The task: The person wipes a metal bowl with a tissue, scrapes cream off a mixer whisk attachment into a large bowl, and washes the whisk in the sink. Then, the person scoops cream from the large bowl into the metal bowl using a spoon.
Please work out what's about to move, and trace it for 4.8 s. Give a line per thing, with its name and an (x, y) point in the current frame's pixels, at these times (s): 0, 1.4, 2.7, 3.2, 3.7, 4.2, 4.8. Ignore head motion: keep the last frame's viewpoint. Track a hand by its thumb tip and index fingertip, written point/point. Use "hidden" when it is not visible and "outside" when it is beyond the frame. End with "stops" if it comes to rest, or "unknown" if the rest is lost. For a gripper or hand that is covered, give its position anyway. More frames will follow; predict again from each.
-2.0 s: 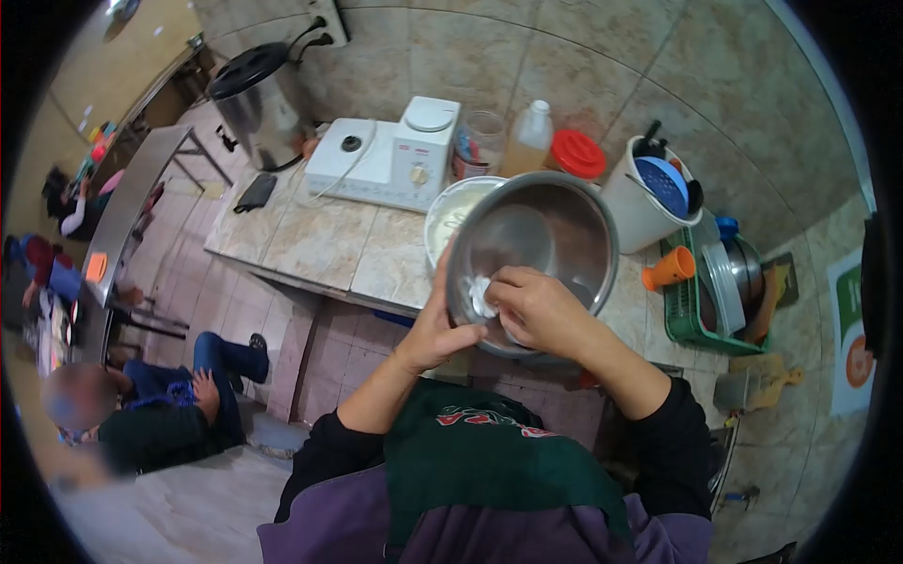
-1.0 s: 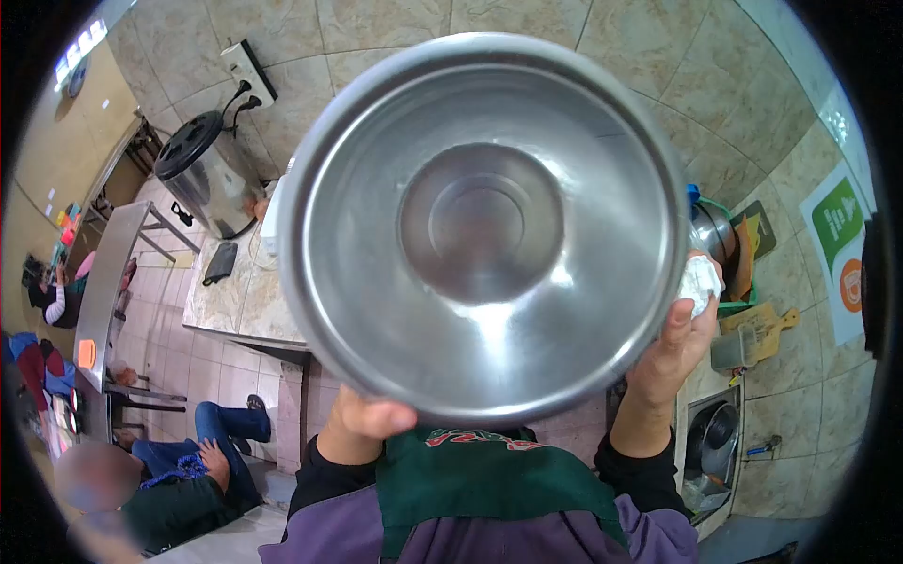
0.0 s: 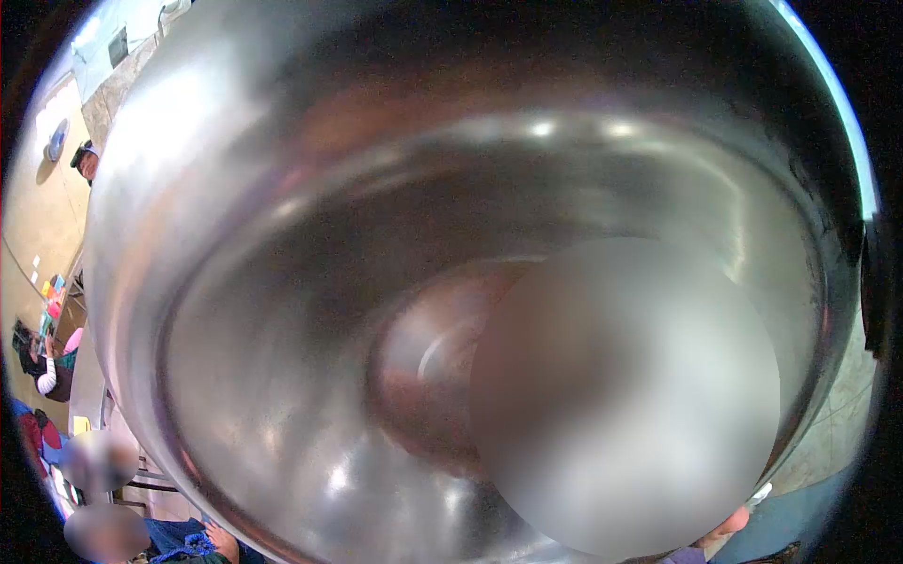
small stainless steel bowl: (480, 310) (519, 467) (530, 348) stops
crumpled white tissue: (759, 495) (523, 408) (575, 384) (570, 386) hidden hidden hidden
double whisk mixer attachment with gray hub: hidden (425, 344) (425, 344) (428, 338) (432, 344) (435, 343) (423, 321)
metal spoon: hidden (403, 396) (403, 396) (403, 396) (403, 396) (412, 389) (441, 391)
left hand: (403, 469)/(402, 368) (484, 454)/(504, 420) (414, 373)/(419, 360) (420, 352)/(433, 319) (420, 357)/(430, 333) (422, 356)/(427, 331) (413, 338)/(414, 307)
right hand: (681, 381)/(687, 328) (531, 425)/(512, 396) (573, 377)/(572, 371) (576, 364)/(585, 363) (439, 398)/(438, 379) (405, 410)/(400, 398) (453, 406)/(454, 400)

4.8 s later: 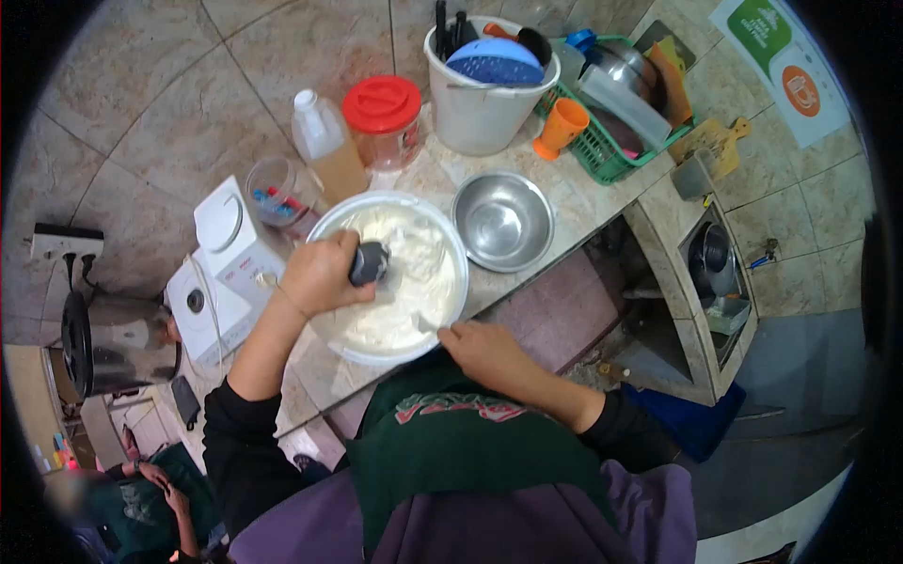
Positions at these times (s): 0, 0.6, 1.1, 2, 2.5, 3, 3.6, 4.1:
double whisk mixer attachment with gray hub: (370, 262) (318, 266) (298, 284) (321, 297) (329, 311) (334, 328) (321, 345) (322, 350)
metal spoon: (429, 326) (433, 319) (443, 294) (400, 302) (403, 310) (399, 309) (386, 313) (386, 318)
left hand: (368, 289)/(350, 249) (330, 288)/(300, 248) (317, 300)/(280, 267) (341, 311)/(296, 286) (351, 324)/(305, 298) (353, 337)/(305, 313) (341, 351)/(289, 333) (346, 355)/(289, 338)
right hand: (456, 348)/(453, 339) (475, 342)/(473, 337) (485, 322)/(478, 307) (452, 331)/(431, 311) (444, 325)/(435, 314) (437, 326)/(425, 312) (425, 333)/(408, 315) (422, 337)/(409, 321)

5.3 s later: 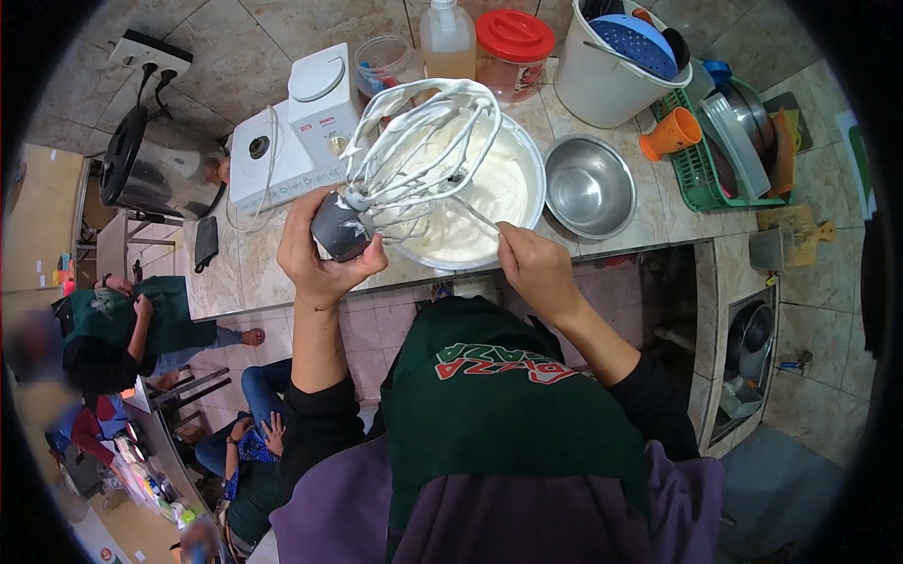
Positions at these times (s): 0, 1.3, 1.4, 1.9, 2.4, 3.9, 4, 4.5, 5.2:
double whisk mixer attachment with gray hub: (356, 216) (342, 205) (347, 204) (399, 156) (443, 170) (457, 139) (459, 139) (452, 137) (462, 141)
metal spoon: (476, 214) (519, 185) (529, 179) (572, 189) (549, 202) (535, 166) stops
left hand: (377, 230)/(328, 191) (365, 217)/(329, 182) (368, 216)/(332, 180) (420, 170)/(382, 154) (462, 181)/(420, 165) (485, 142)/(445, 128) (486, 142)/(447, 128) (481, 139)/(437, 128) (490, 154)/(438, 134)
right hand: (503, 242)/(502, 228) (559, 225)/(557, 211) (571, 223)/(569, 208) (603, 243)/(606, 213) (574, 243)/(576, 212) (554, 208)/(556, 183) (553, 206)/(555, 181) (549, 208)/(550, 186) (554, 206)/(558, 190)

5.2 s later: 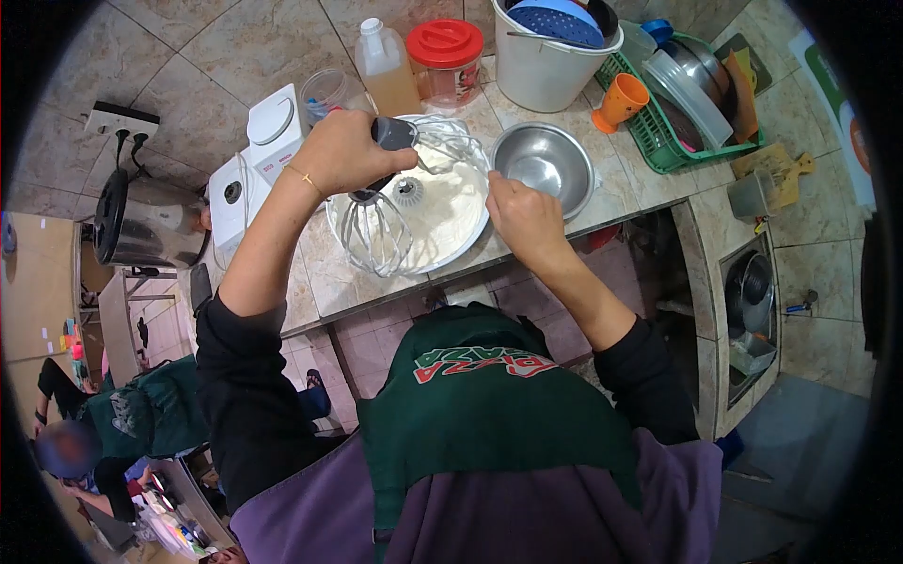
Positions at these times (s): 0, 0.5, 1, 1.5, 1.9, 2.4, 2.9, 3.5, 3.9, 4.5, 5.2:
double whisk mixer attachment with gray hub: (387, 152) (377, 146) (372, 140) (368, 141) (367, 140) (362, 142) (357, 144) (354, 141) (355, 135) (345, 130) (339, 141)
metal spoon: (468, 161) (471, 143) (465, 132) (456, 131) (462, 133) (475, 147) (462, 143) (459, 141) (449, 138) (446, 136) (474, 163)
left hand: (410, 159)/(367, 151) (398, 150)/(360, 133) (388, 148)/(347, 135) (385, 151)/(342, 135) (383, 149)/(339, 133) (378, 154)/(336, 129) (372, 156)/(330, 141) (371, 149)/(328, 140) (376, 138)/(336, 128) (364, 130)/(324, 134) (359, 141)/(323, 144)
right hand: (493, 193)/(494, 178) (491, 175)/(493, 168) (484, 165)/(485, 153) (477, 161)/(480, 153) (484, 169)/(483, 151) (493, 173)/(495, 164) (481, 169)/(483, 164) (479, 167)/(479, 156) (467, 166)/(467, 153) (466, 169)/(464, 147) (504, 186)/(501, 172)

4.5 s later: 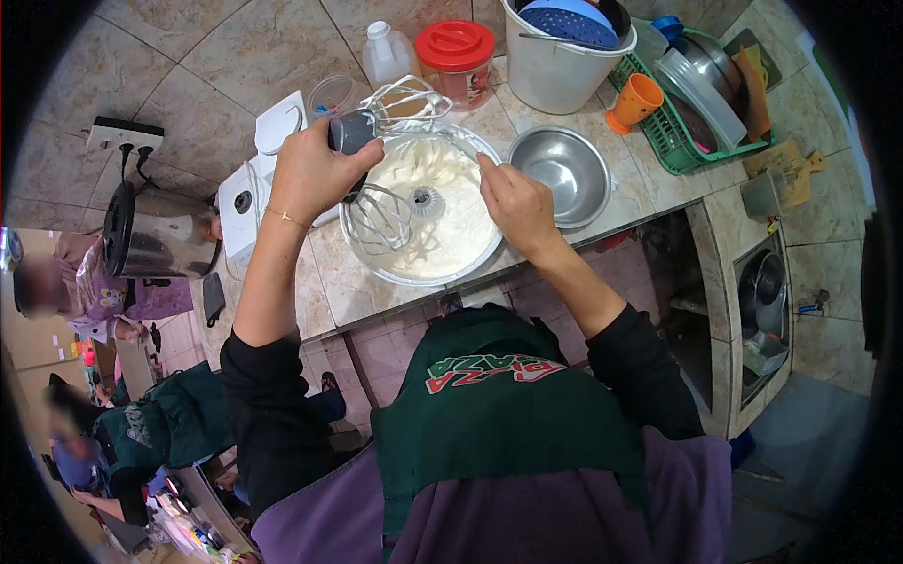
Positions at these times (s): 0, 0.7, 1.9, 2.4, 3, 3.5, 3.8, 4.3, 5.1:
double whisk mixer attachment with gray hub: (358, 144) (352, 155) (365, 154) (372, 159) (353, 169) (349, 179) (350, 169) (355, 188) (308, 228)
metal spoon: (463, 147) (491, 172) (474, 144) (470, 151) (470, 156) (479, 148) (462, 164) (464, 159) (512, 177)
left hand: (378, 144)/(336, 148) (374, 156)/(335, 158) (385, 158)/(346, 158) (386, 168)/(350, 168) (372, 175)/(339, 178) (367, 178)/(334, 181) (371, 169)/(340, 173) (366, 179)/(350, 185) (278, 207)/(306, 199)
right hand: (484, 180)/(482, 158) (522, 195)/(518, 181) (501, 184)/(488, 157) (490, 185)/(475, 161) (492, 192)/(475, 167) (502, 178)/(497, 163) (491, 188)/(486, 171) (492, 182)/(486, 167) (542, 198)/(540, 193)

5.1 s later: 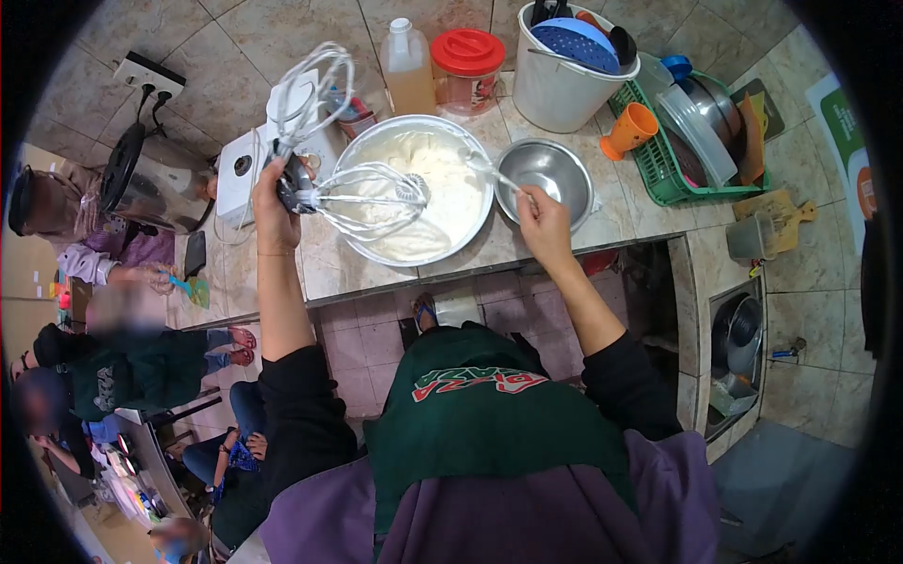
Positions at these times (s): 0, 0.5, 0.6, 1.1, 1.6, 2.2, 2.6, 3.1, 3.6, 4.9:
double whisk mixer attachment with gray hub: (299, 186) (258, 252) (235, 272) (138, 390) (132, 400) (122, 361) (153, 288) (647, 278) (730, 307) (775, 344)
metal spoon: (497, 175) (549, 210) (550, 210) (551, 215) (551, 215) (551, 215) (551, 215) (551, 215) (551, 215) hidden
blue-green silicone spatula: (190, 288) (190, 288) (190, 288) (190, 288) (178, 276) (188, 259) (362, 207) (701, 368) (715, 392) (748, 370)
left hand: (277, 161)/(303, 161) (224, 250)/(258, 218) (203, 278)/(234, 239) (130, 409)/(127, 369) (126, 411)/(125, 381) (116, 376)/(119, 346) (137, 303)/(156, 260) (618, 236)/(639, 233) (731, 290)/(724, 298) (766, 331)/(764, 319)
right hand: (521, 196)/(520, 192) (559, 220)/(568, 217) (559, 219)/(572, 209) (260, 353)/(249, 329) (149, 311)/(154, 280) (165, 287)/(167, 278) (311, 268)/(308, 255) (681, 378)/(668, 370) (712, 391)/(702, 396) (762, 382)/(765, 379)

